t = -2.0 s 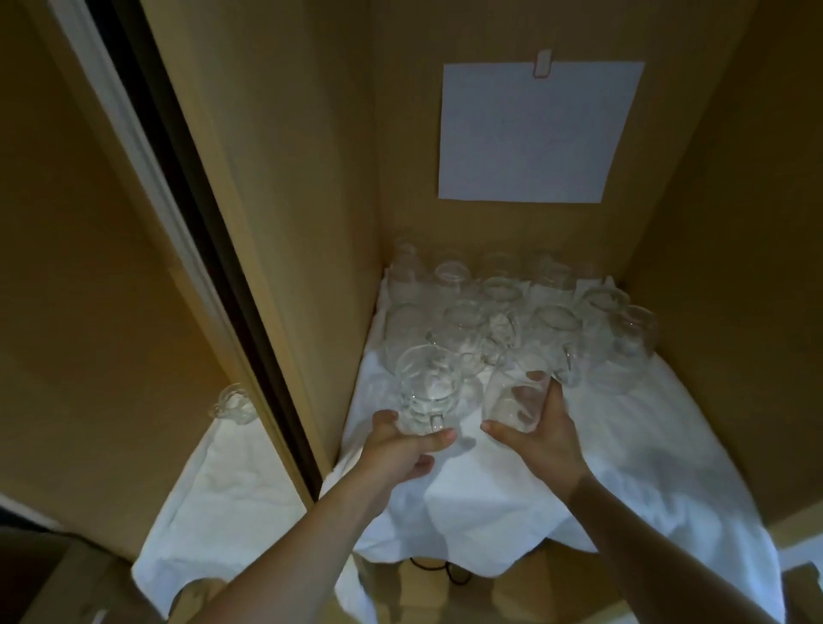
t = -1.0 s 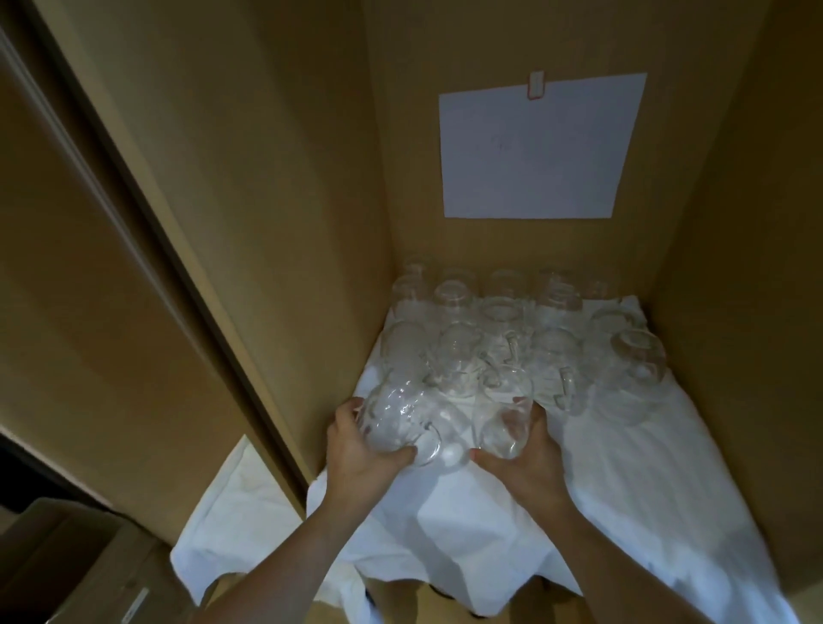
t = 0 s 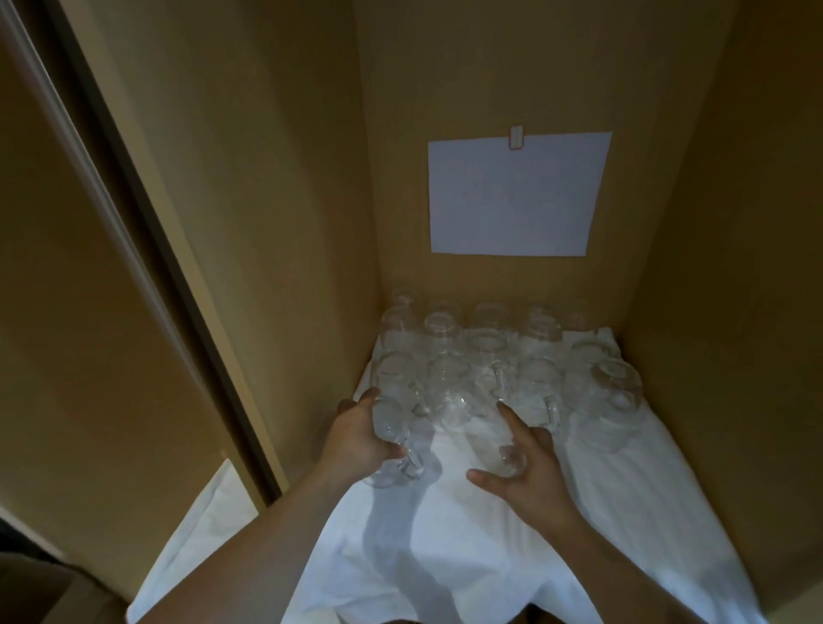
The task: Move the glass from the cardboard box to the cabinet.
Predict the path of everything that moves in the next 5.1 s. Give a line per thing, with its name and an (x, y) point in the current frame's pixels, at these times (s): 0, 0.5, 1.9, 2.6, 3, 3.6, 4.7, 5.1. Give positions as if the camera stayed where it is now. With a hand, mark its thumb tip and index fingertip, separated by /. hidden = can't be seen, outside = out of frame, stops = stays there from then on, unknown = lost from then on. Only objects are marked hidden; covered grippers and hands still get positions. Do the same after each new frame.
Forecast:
smooth clear glass tumbler: (495, 441) (465, 421) (450, 415) (450, 415) (450, 415) hidden hidden hidden
left hand: (408, 451)/(381, 391) (410, 439)/(380, 379) (407, 503)/(370, 445) outside/(160, 564) outside (68, 577)/(62, 533) (199, 442)/(195, 425) (228, 446)/(217, 429)
right hand: (466, 478)/(498, 405) (459, 451)/(469, 382) (431, 484)/(442, 417) outside/(245, 550) outside (102, 590)/(140, 530) (221, 458)/(251, 439) (258, 449)/(284, 437)

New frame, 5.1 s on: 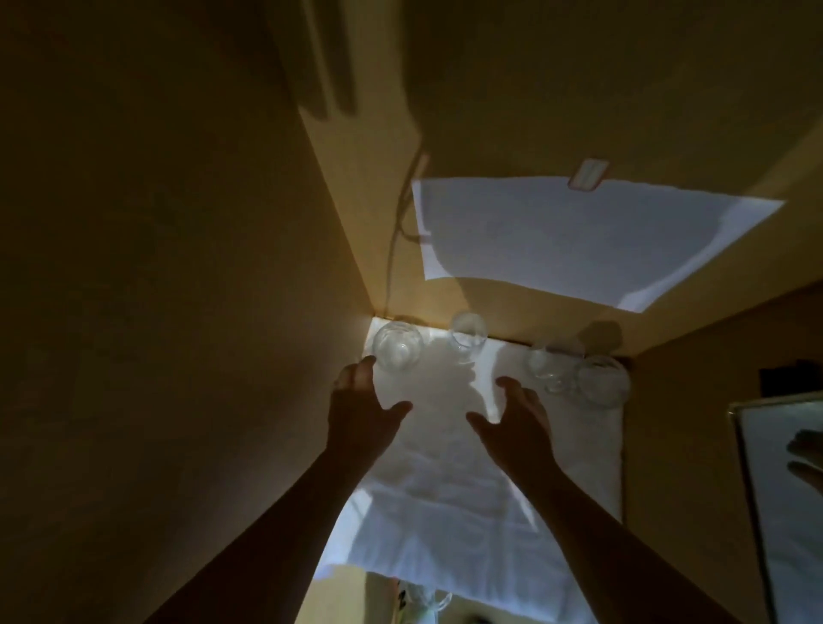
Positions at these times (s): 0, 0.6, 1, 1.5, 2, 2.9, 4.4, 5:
dimpled glass mug: (397, 346) (397, 346) (406, 355) (433, 377) outside hidden hidden hidden
smooth clear glass tumbler: (468, 335) (468, 335) (487, 352) (532, 381) outside hidden hidden hidden
left hand: (414, 412)/(375, 367) (422, 382)/(386, 327) (426, 384)/(388, 339) (461, 434)/(416, 362) unknown
right hand: (466, 413)/(498, 381) (443, 357)/(485, 321) (457, 365)/(492, 342) (497, 405)/(541, 374) outside unknown

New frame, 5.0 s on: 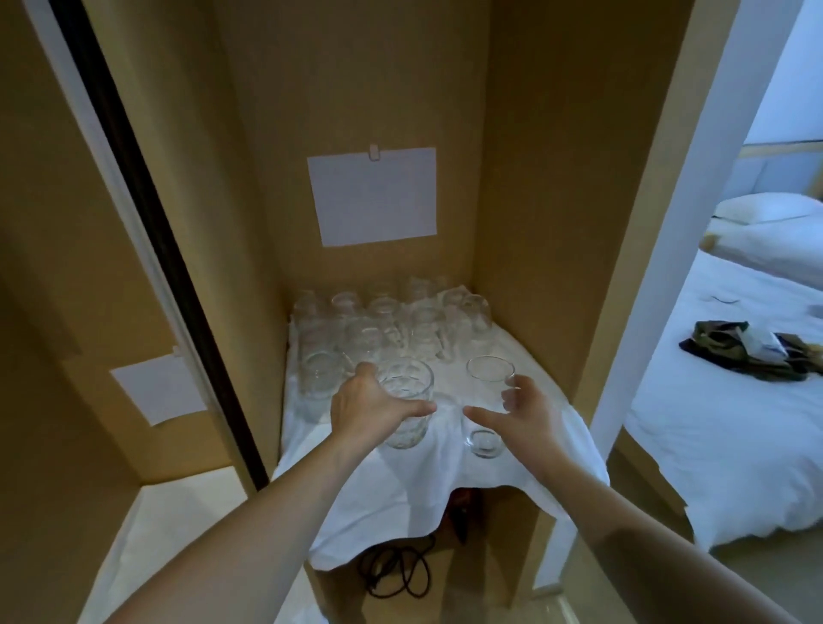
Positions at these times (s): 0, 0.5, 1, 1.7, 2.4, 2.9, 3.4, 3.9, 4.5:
dimpled glass mug: (406, 403) (422, 378) (421, 381) (437, 392) (438, 393) (434, 375) (420, 370) stops
smooth clear glass tumbler: (489, 405) (487, 370) (487, 367) (491, 361) (493, 352) (488, 352) (471, 350) (452, 353) (449, 351)
left hand: (441, 397)/(374, 362) (453, 379)/(396, 356) (438, 408)/(401, 384) (432, 370)/(421, 378) (453, 412)/(425, 371) (429, 377)/(443, 365) (412, 365)/(430, 347) (406, 350)/(419, 334) (406, 368)/(411, 332)
right hand: (465, 406)/(505, 375) (465, 375)/(502, 352) (471, 393)/(499, 360) (485, 386)/(503, 356) (492, 371)/(509, 335) (497, 361)/(494, 321) (466, 350)/(462, 313) (448, 352)/(440, 316) (446, 354)/(440, 318)

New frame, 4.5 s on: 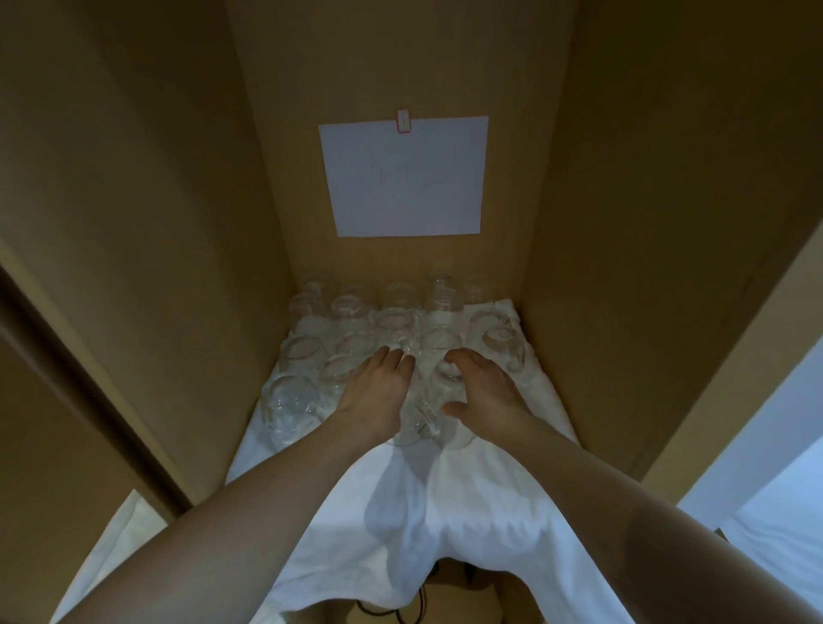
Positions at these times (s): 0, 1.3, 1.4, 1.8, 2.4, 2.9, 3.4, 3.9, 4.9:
left hand: (388, 413)/(406, 366) (168, 584)/(140, 514) (109, 604)/(80, 530) outside outside (50, 487)/(44, 449) (148, 458)/(147, 439) (212, 444)/(209, 430) (263, 441)/(265, 419)
right hand: (441, 408)/(446, 356) (216, 570)/(232, 476) (164, 598)/(182, 501) outside/(36, 567) outside/(28, 537) (78, 500)/(116, 456) (171, 471)/(207, 453) (226, 466)/(254, 463) (259, 468)/(265, 469)

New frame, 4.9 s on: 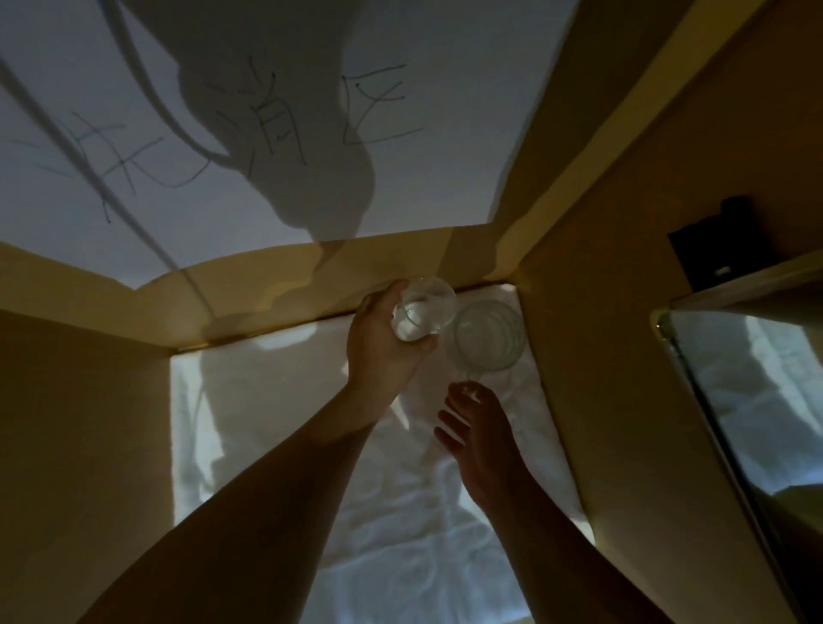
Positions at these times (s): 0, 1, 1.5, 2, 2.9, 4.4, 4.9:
smooth clear glass tumbler: (423, 310) outside hidden hidden hidden hidden hidden
dimpled glass mug: (486, 337) outside hidden hidden hidden hidden hidden
right hand: (450, 388)/(452, 381) outside unknown

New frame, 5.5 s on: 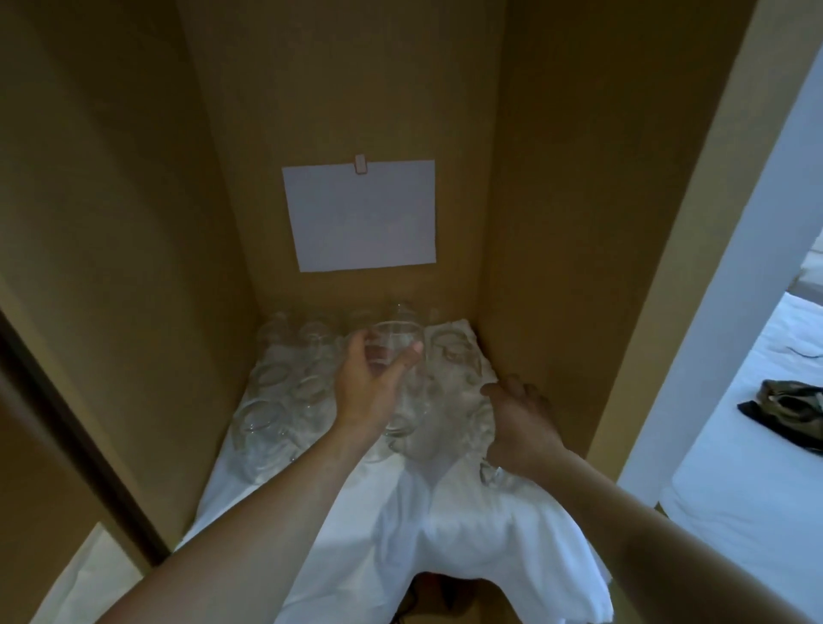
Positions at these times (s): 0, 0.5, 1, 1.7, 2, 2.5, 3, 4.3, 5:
smooth clear glass tumbler: (396, 378) (347, 361) (352, 358) (332, 447) stops
dimpled glass mug: (496, 437) (472, 431) (476, 416) stops
smooth clear glass tumbler: hidden (273, 318) (273, 318) (273, 318) (273, 318) (273, 318) (273, 318) (285, 316) (279, 287)
dimpled glass mug: hidden hidden hidden hidden (313, 320) (313, 320) (313, 320) (320, 320) (321, 301)
left hand: (419, 341)/(391, 333) (367, 327)/(344, 319) (364, 325)/(336, 318) (243, 387)/(209, 379) (252, 383)/(218, 372) (282, 349)/(256, 338) (298, 323)/(279, 310) (301, 317)/(290, 302) (299, 282)/(291, 276)
right hand: (497, 448)/(481, 391) (479, 434)/(446, 382) (352, 403)/(376, 353) (327, 490)/(321, 411) (334, 473)/(314, 403) (330, 475)/(317, 401) (306, 392)/(322, 346) (299, 324)/(304, 323) (310, 294)/(314, 288)

